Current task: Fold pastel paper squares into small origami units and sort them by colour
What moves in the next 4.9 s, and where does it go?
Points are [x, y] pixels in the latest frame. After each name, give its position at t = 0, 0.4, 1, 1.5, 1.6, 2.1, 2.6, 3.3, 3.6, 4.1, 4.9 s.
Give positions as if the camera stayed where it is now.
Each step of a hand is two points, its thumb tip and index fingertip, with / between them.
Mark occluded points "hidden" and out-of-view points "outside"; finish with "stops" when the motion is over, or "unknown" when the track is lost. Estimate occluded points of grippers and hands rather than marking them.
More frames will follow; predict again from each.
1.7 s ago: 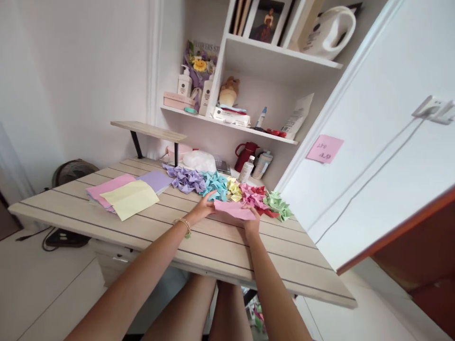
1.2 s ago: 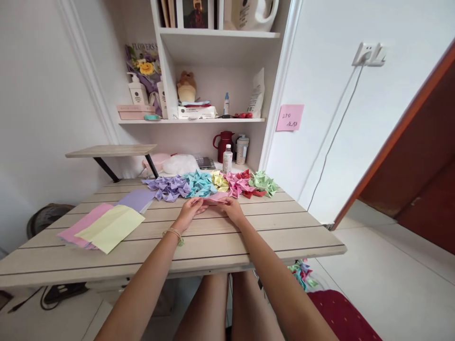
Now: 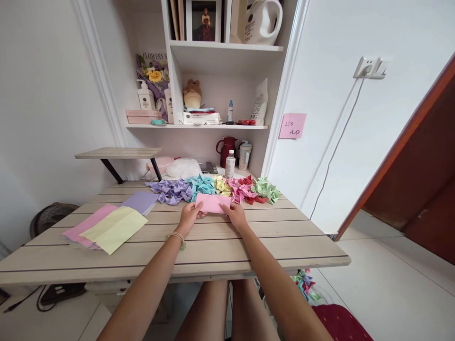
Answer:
left hand: [204, 203]/[202, 206] [204, 204]/[197, 202] [198, 205]/[189, 198] [208, 207]/[209, 207] [210, 209]/[209, 208] [210, 211]/[207, 210] [212, 213]/[210, 212] [212, 213]/[211, 213] [211, 214]/[212, 213] [213, 216]/[213, 216] [215, 217]/[214, 217]
right hand: [222, 205]/[223, 210] [224, 205]/[225, 198] [217, 221]/[209, 209] [215, 211]/[213, 211] [217, 209]/[215, 211] [217, 210]/[219, 213] [216, 212]/[217, 216] [216, 213]/[219, 219] [216, 213]/[221, 220] stops

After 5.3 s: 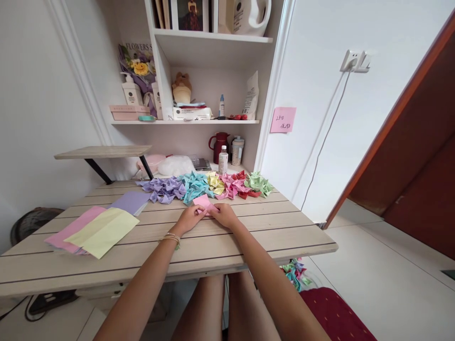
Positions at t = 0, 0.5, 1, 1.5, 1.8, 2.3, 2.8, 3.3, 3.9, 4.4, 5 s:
left hand: [208, 214]/[208, 214] [207, 213]/[207, 214] [208, 214]/[208, 215] [208, 214]/[208, 215] [208, 214]/[208, 215] [209, 215]/[208, 215] [209, 214]/[208, 215] [208, 214]/[209, 215] [209, 218]/[209, 218] [206, 209]/[204, 206] [204, 206]/[201, 203]
right hand: [210, 211]/[217, 217] [211, 212]/[217, 217] [210, 212]/[217, 217] [210, 213]/[217, 218] [210, 213]/[216, 217] [210, 212]/[216, 218] [210, 212]/[215, 217] [210, 213]/[215, 217] [209, 216]/[213, 219] [211, 206]/[214, 211] [212, 205]/[212, 205]

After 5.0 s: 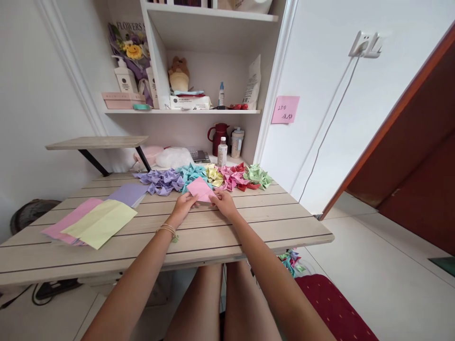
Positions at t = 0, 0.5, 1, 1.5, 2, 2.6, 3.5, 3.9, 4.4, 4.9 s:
pink paper square: [200, 189] [204, 198] [203, 197] [206, 194] [205, 197] [204, 200] [205, 200] [206, 200] [203, 193] [208, 190]
left hand: [201, 198]/[199, 195] [202, 200]/[202, 196] [202, 204]/[202, 195] [206, 202]/[206, 197] [206, 204]/[207, 199] [206, 207]/[208, 201] [206, 211]/[211, 205] [205, 209]/[210, 204] [201, 201]/[203, 189] [205, 196]/[209, 197]
right hand: [210, 197]/[210, 197] [206, 204]/[205, 195] [203, 206]/[203, 199] [210, 195]/[210, 200] [208, 199]/[209, 201] [207, 205]/[207, 206] [206, 210]/[205, 207] [206, 209]/[205, 206] [207, 199]/[209, 191] [197, 208]/[194, 201]

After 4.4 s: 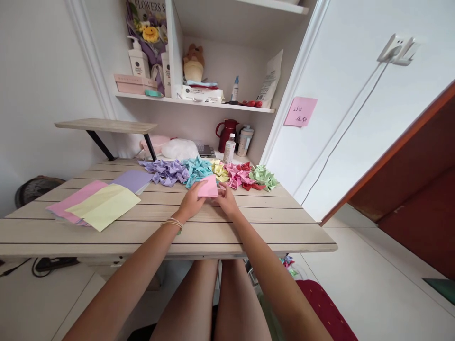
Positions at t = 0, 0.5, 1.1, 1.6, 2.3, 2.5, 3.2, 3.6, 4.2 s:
pink paper square: [208, 188] [214, 184] [207, 175] [213, 179] [218, 181] stops
left hand: [205, 195]/[209, 183] [211, 190]/[214, 192] [204, 177]/[206, 182] [203, 179]/[205, 182] [209, 186]/[208, 183] [210, 187]/[209, 186] [210, 189]/[206, 180] [209, 190]/[209, 186] [212, 190]/[209, 183]
right hand: [212, 194]/[214, 185] [203, 201]/[200, 194] [206, 188]/[210, 179] [216, 184]/[213, 185] [216, 186]/[215, 184] stops

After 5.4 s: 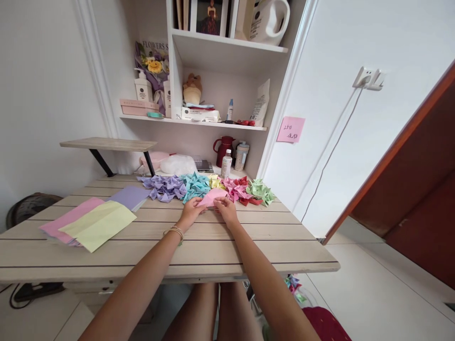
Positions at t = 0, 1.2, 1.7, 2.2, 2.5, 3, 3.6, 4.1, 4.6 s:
pink paper square: [213, 198] [206, 199] [203, 202] [202, 201] [204, 199] [206, 201] stops
left hand: [209, 206]/[205, 202] [203, 201]/[190, 192] [203, 198]/[199, 198] [203, 199]/[203, 199] [203, 199]/[202, 201] [207, 202]/[206, 204] [210, 206]/[209, 204] stops
right hand: [214, 201]/[215, 200] [212, 203]/[219, 192] [206, 211]/[207, 199] [208, 209]/[209, 202] [209, 205]/[209, 201] [216, 196]/[211, 200] [210, 201]/[209, 204] stops

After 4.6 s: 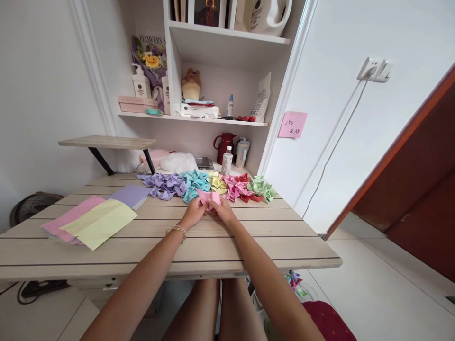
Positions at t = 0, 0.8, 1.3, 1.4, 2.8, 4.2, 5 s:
right hand: [208, 200]/[210, 203] [205, 207]/[208, 206] [205, 207]/[208, 206] [205, 207]/[208, 206] [217, 194]/[217, 200] [216, 197]/[215, 198] [213, 198]/[211, 206]

